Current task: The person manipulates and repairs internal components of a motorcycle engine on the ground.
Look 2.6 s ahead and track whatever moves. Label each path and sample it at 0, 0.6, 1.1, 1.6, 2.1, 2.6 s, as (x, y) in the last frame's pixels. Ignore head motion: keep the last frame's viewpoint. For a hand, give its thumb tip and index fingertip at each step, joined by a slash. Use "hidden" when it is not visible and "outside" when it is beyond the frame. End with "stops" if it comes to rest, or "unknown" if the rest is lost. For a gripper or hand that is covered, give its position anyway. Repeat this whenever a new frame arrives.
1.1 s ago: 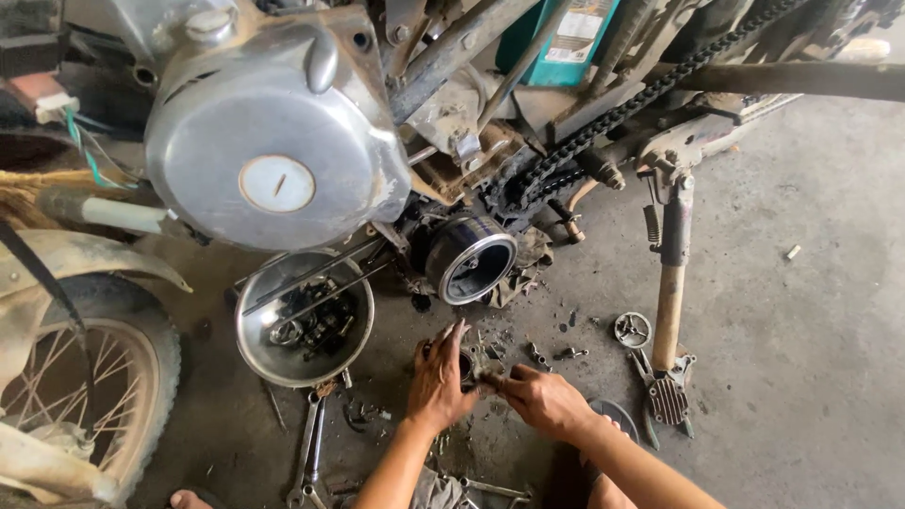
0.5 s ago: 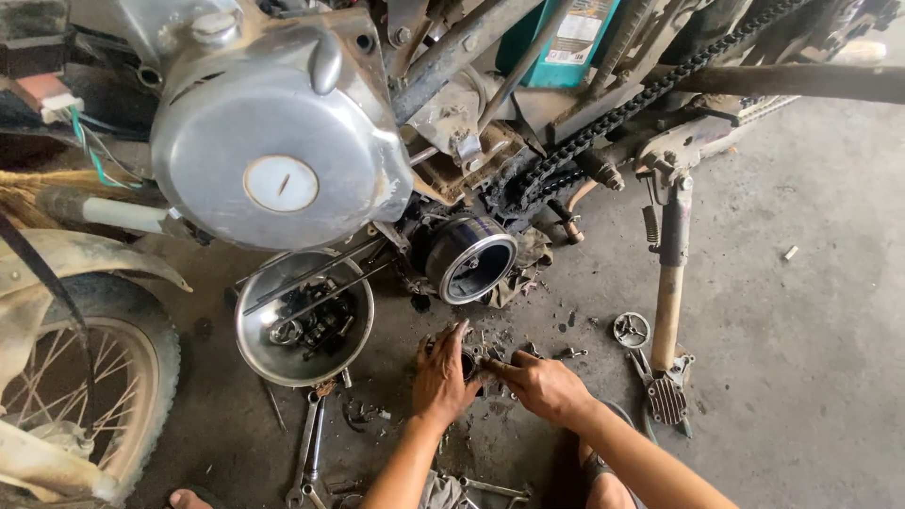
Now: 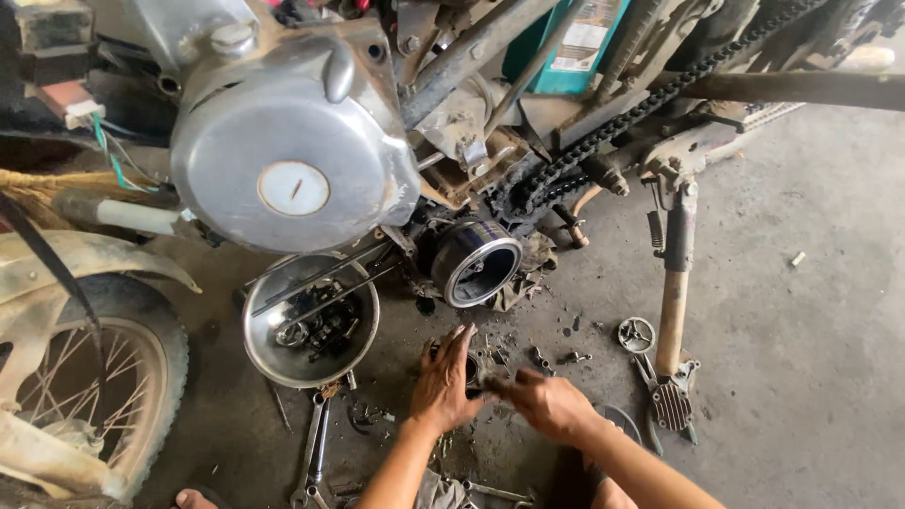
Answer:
utility knife with blue handle: (498, 387) (538, 365) (523, 414) (514, 411) (498, 422) (501, 411)
left hand: (503, 395)/(463, 323) (500, 384)/(444, 337) (497, 370)/(496, 375) (431, 350)/(424, 348) (488, 427)/(439, 344) (486, 426)/(437, 343)
right hand: (511, 394)/(493, 375) (534, 361)/(525, 349) (523, 405)/(511, 403) (519, 429)/(516, 404) (515, 439)/(495, 407) (507, 429)/(487, 397)

